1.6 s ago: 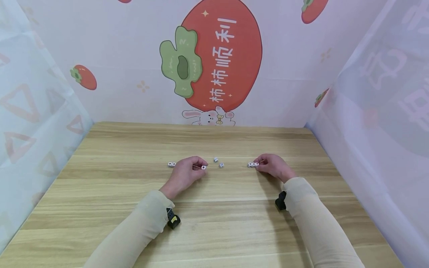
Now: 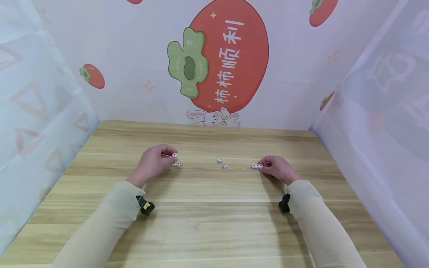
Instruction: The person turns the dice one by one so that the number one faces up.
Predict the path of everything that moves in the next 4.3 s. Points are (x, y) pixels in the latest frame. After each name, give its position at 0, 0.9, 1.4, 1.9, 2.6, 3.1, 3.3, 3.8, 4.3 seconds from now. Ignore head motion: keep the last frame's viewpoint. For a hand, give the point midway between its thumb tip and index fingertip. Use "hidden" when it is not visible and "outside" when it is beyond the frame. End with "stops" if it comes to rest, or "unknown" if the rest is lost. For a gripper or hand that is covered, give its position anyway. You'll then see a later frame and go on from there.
small white die: (174, 155) (168, 162) (169, 163) stops
left hand: (173, 157) (166, 164) (166, 166) stops

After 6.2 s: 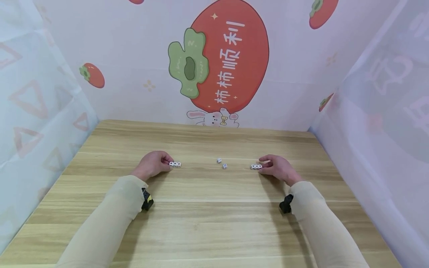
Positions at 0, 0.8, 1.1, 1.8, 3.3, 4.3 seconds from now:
right hand: (256, 166) (246, 160) (237, 161) (223, 166) stops

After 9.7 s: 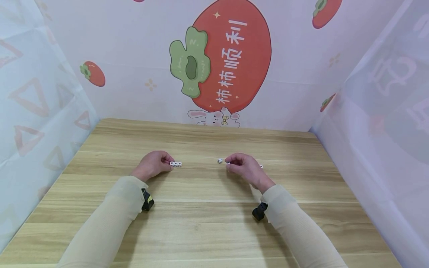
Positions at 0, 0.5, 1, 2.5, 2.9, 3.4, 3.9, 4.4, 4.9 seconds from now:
small white die: (228, 164) (229, 164) (228, 165) (230, 165) (231, 165) (231, 164) (232, 164) (242, 156) (257, 154)
right hand: (223, 165) (223, 166) (224, 167) (225, 167) (225, 167) (226, 167) (227, 166) (237, 158) (254, 156)

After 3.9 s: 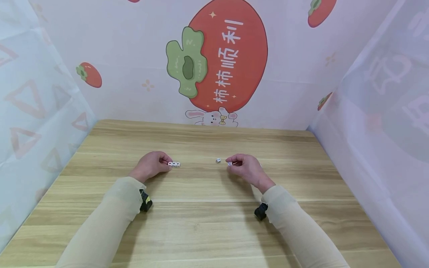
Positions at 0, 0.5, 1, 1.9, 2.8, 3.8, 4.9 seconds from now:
small white die: (230, 164) (240, 156) (255, 154) (264, 165) stops
left hand: (167, 167) (167, 167) (167, 167) (168, 167) (168, 167) (168, 166) (179, 156)
right hand: (225, 166) (235, 158) (251, 155) (261, 167) stops

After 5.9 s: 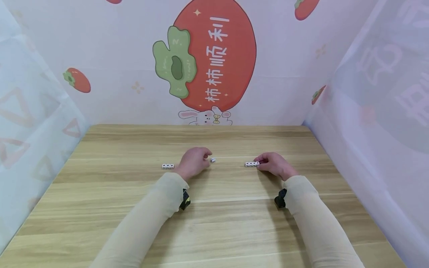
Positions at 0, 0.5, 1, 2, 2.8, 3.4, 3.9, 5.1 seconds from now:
small white die: (213, 160) (213, 160) (213, 162) (207, 165) (206, 169) stops
left hand: (206, 159) (211, 161) (212, 163) (205, 167) (205, 172) stops

